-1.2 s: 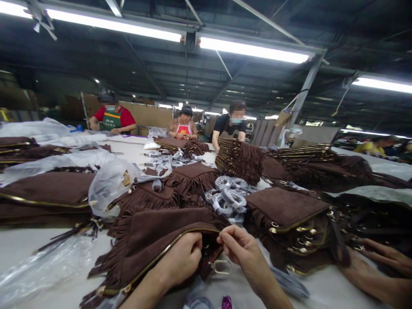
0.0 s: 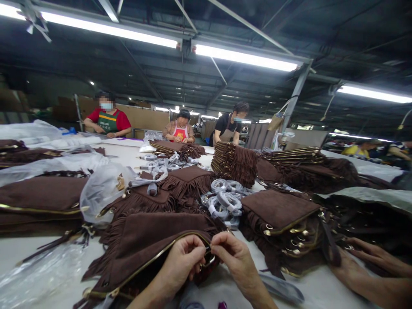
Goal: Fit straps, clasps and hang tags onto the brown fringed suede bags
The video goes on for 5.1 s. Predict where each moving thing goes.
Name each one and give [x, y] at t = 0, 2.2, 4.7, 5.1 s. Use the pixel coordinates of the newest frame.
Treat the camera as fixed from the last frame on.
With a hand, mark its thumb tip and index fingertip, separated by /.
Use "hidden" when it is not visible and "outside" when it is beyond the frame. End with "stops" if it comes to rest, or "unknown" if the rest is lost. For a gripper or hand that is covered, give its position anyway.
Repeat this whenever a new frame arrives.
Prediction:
brown fringed suede bag: [151, 247] [173, 262] [173, 273] [173, 273]
left hand: [209, 246]/[201, 254] [156, 272]/[165, 274] [91, 207]/[100, 196] [91, 216]/[99, 199]
right hand: [210, 246]/[212, 249] [170, 272]/[158, 272] [124, 210]/[115, 218] [118, 185]/[118, 187]

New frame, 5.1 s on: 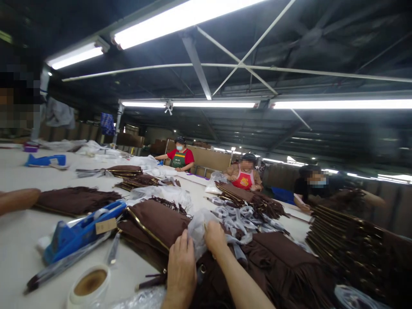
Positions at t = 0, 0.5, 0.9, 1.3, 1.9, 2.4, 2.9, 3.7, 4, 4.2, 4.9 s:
brown paper hang tag with string: hidden [240, 243] outside hidden hidden hidden hidden hidden hidden hidden hidden
left hand: [185, 257]/[191, 238] [196, 252]/[204, 237] outside outside unknown
right hand: [207, 229]/[206, 231] [251, 245]/[245, 241] outside unknown

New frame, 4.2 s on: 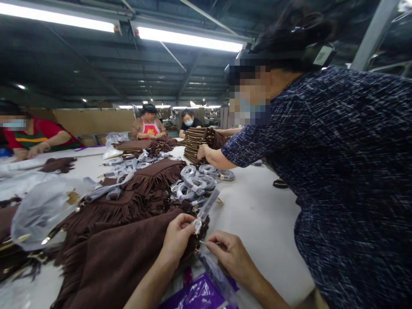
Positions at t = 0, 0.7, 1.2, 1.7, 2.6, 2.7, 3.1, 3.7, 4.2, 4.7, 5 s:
brown paper hang tag with string: [225, 271] hidden hidden hidden hidden hidden hidden hidden [197, 240] [195, 235] [200, 240]
left hand: [197, 226]/[197, 224] [194, 229]/[194, 223] [190, 232]/[193, 225] [185, 227]/[187, 235] [193, 233]/[195, 240] [193, 234]/[193, 241] [192, 238]/[193, 242] [191, 237]/[191, 239] [189, 235]/[188, 232] [192, 237]/[195, 234] [201, 246]/[209, 237]
right hand: [207, 242]/[208, 252] [201, 235]/[199, 242] [196, 236]/[197, 249] [197, 233]/[198, 244] [193, 226]/[194, 232] [194, 227]/[194, 232] [194, 226]/[196, 232] [197, 235]/[194, 232] [212, 255]/[206, 252] [207, 237]/[207, 244] [201, 233]/[196, 235]

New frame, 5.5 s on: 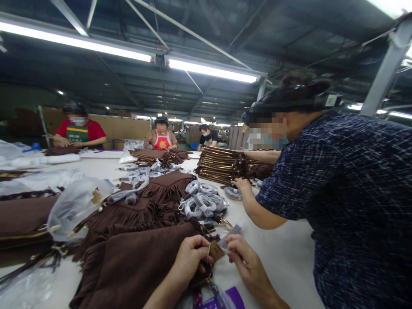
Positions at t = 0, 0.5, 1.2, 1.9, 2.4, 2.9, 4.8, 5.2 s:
brown fringed suede bag: [124, 217] [124, 217] [124, 217] [124, 217] [124, 217] [125, 223] [149, 235] [152, 241]
brown paper hang tag with string: [216, 251] [212, 257] [207, 248] hidden hidden hidden hidden hidden
left hand: [210, 254]/[211, 253] [200, 260]/[209, 261] [204, 255]/[202, 253] unknown
right hand: [229, 249]/[229, 259] [219, 260]/[221, 267] [233, 274]/[232, 286] unknown

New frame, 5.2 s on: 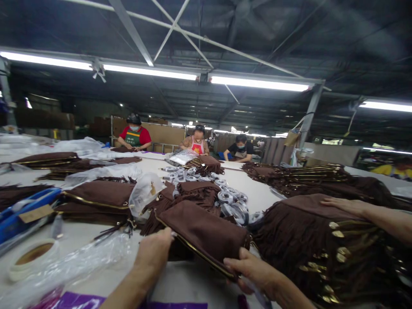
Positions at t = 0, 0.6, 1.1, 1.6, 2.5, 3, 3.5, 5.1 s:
brown fringed suede bag: [203, 233] [205, 239] [199, 235] [197, 236] [205, 238] [205, 230] [209, 225] [201, 235]
plastic-wrapped strap with gold clasps: hidden hidden hidden hidden hidden [237, 208] [243, 209] [269, 232]
left hand: [167, 240]/[168, 243] [160, 257]/[163, 265] [101, 260]/[112, 242] [102, 260]/[113, 243] [179, 250]/[183, 238] unknown
right hand: [222, 259]/[232, 263] [226, 258]/[224, 262] [146, 252]/[144, 264] [140, 274]/[135, 278] unknown

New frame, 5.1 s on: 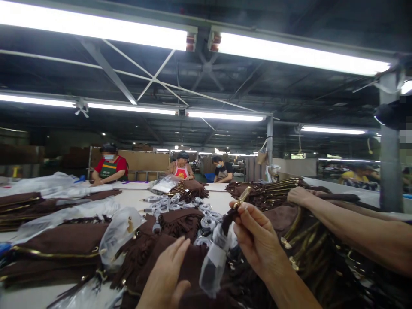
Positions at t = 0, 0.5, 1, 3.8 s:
brown fringed suede bag: [180, 275] [180, 275] [180, 275] [181, 262]
plastic-wrapped strap with gold clasps: [217, 253] [200, 292] [196, 290] hidden
left hand: [180, 285]/[191, 245] [205, 291]/[210, 292] [194, 289]/[198, 261] unknown
right hand: [239, 212]/[237, 210] [198, 276]/[197, 288] [210, 281]/[204, 291] [220, 260]/[224, 271]

